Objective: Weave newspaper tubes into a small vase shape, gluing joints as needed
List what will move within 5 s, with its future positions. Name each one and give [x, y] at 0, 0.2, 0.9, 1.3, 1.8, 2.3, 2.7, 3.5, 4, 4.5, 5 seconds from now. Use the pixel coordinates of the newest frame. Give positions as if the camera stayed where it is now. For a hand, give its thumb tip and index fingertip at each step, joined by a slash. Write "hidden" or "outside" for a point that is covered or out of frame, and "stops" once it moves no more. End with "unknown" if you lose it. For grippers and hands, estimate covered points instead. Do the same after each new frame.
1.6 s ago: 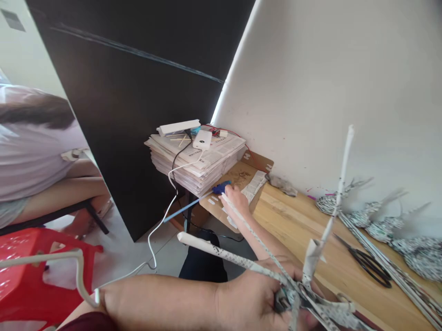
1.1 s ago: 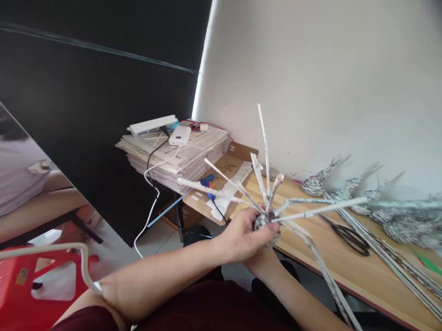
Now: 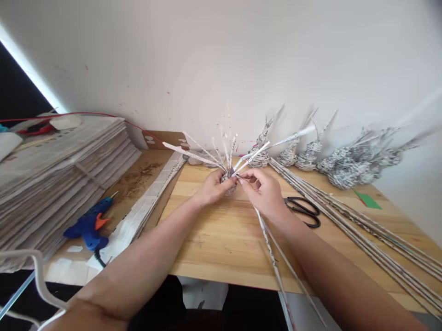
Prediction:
woven newspaper vase with long spokes: [230, 181] [230, 183] [232, 189] [232, 187] [234, 189] [234, 189] [233, 189] [234, 196] [235, 197] [234, 197] [231, 190]
left hand: [238, 178]/[236, 177] [238, 184]/[235, 183] [241, 192]/[240, 189] [240, 189]/[238, 189] [239, 192]/[241, 189] [239, 192]/[242, 188] [243, 192]/[244, 187] [241, 189]/[243, 187] [242, 196]/[246, 187] [246, 194]/[244, 192] [239, 184]/[238, 183]
right hand: [241, 181]/[241, 178] [239, 182]/[240, 180] [243, 178]/[242, 178] [241, 180]/[242, 181] [239, 185]/[238, 185] [241, 184]/[244, 184] [243, 184]/[241, 181] [247, 176]/[248, 181] [245, 178]/[245, 181] [245, 178]/[249, 183] [240, 185]/[243, 184]

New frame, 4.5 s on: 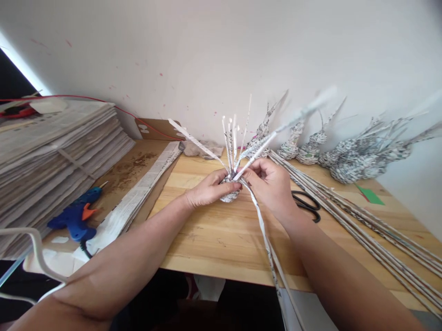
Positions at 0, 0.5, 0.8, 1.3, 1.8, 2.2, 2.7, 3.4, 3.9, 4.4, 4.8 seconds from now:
woven newspaper vase with long spokes: [230, 188] [226, 181] [225, 178] [225, 176] [223, 174] [227, 173] [227, 174] [226, 176] [226, 180] [226, 183] [227, 184]
left hand: [243, 186]/[241, 184] [235, 175]/[234, 174] [234, 173]/[232, 174] [234, 172]/[234, 172] [233, 172]/[234, 172] [235, 175]/[237, 173] [234, 175]/[235, 174] [236, 180]/[237, 176] [236, 184]/[237, 180] [234, 168]/[242, 175] [229, 167]/[237, 182]
right hand: [242, 168]/[246, 174] [236, 176]/[239, 174] [238, 177]/[241, 180] [240, 169]/[236, 172] [247, 165]/[238, 160] [236, 174]/[237, 170] [235, 175]/[238, 172] [235, 180]/[236, 180] [236, 180]/[230, 177] [242, 172]/[238, 167] [247, 164]/[245, 164]

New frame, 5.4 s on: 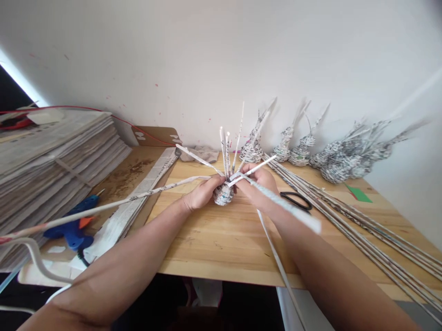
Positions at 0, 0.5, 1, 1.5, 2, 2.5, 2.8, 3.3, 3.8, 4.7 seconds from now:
left hand: [225, 176]/[233, 188] [226, 174]/[228, 186] [228, 181]/[230, 186] [229, 182]/[232, 189] [227, 181]/[234, 184] [228, 184]/[236, 182] [230, 187]/[236, 181] [235, 185]/[235, 178] [234, 183]/[228, 173] [232, 172]/[227, 176]

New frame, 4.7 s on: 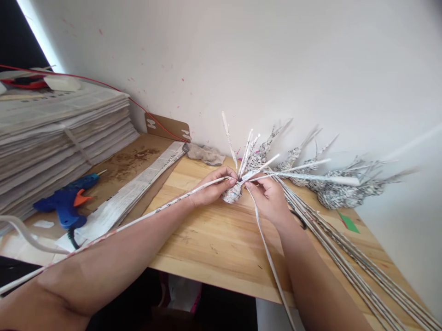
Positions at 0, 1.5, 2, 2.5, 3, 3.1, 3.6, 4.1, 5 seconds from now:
woven newspaper vase with long spokes: [233, 192] [233, 194] [233, 195] [231, 190] [231, 191] [232, 192] [230, 192] [232, 191] [221, 166]
left hand: [243, 180]/[235, 182] [241, 184]/[235, 184] [242, 183]/[235, 184] [240, 178]/[233, 178] [240, 180]/[234, 181] [239, 181]/[233, 182] [239, 180]/[233, 182] [240, 182]/[234, 181] [222, 161]/[217, 162]
right hand: [246, 183]/[241, 182] [240, 185]/[241, 187] [241, 184]/[239, 187] [241, 184]/[241, 180] [243, 183]/[240, 182] [244, 184]/[240, 182] [238, 186]/[239, 185] [240, 186]/[240, 185] [273, 172]/[292, 157]

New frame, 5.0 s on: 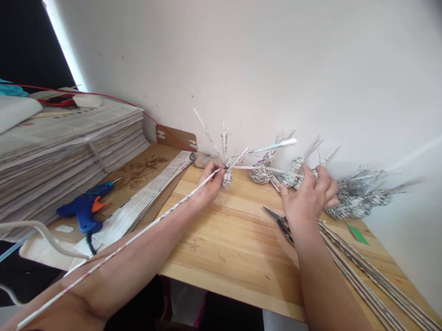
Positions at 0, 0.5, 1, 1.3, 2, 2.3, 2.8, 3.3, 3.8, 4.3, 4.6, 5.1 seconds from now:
woven newspaper vase with long spokes: [227, 176] [240, 195] [242, 196] [240, 200] [240, 205] [237, 206] [238, 207] [239, 208] [239, 208] [241, 208] [243, 209] [240, 212]
left hand: [228, 171]/[223, 171] [242, 187]/[239, 188] [247, 187]/[241, 184] [246, 190]/[243, 187] [245, 195]/[242, 192] [246, 195]/[242, 192] [247, 195]/[239, 192] [247, 195]/[239, 196] [249, 194]/[241, 195] [248, 194]/[243, 193] [247, 194]/[242, 194] [247, 192]/[236, 189]
right hand: [277, 181]/[295, 167] [243, 193]/[245, 189] [248, 190]/[249, 188] [248, 194]/[248, 193] [248, 196]/[246, 196] [245, 198]/[245, 196] [245, 199]/[244, 197] [243, 197]/[244, 195] [242, 196]/[243, 195] [244, 191]/[246, 195] [244, 190]/[248, 198] [239, 196]/[242, 198]

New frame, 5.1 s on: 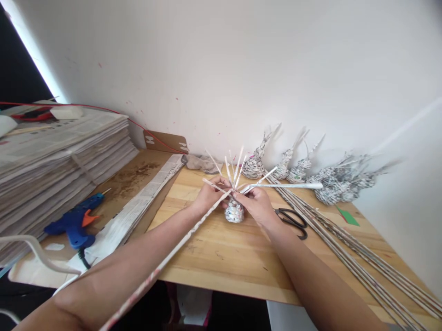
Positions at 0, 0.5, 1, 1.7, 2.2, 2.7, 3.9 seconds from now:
left hand: [239, 189]/[229, 187] [233, 179]/[234, 188] [228, 182]/[227, 190] [230, 188]/[218, 195] [232, 194]/[236, 193] [239, 197]/[241, 198] [238, 190]/[230, 193]

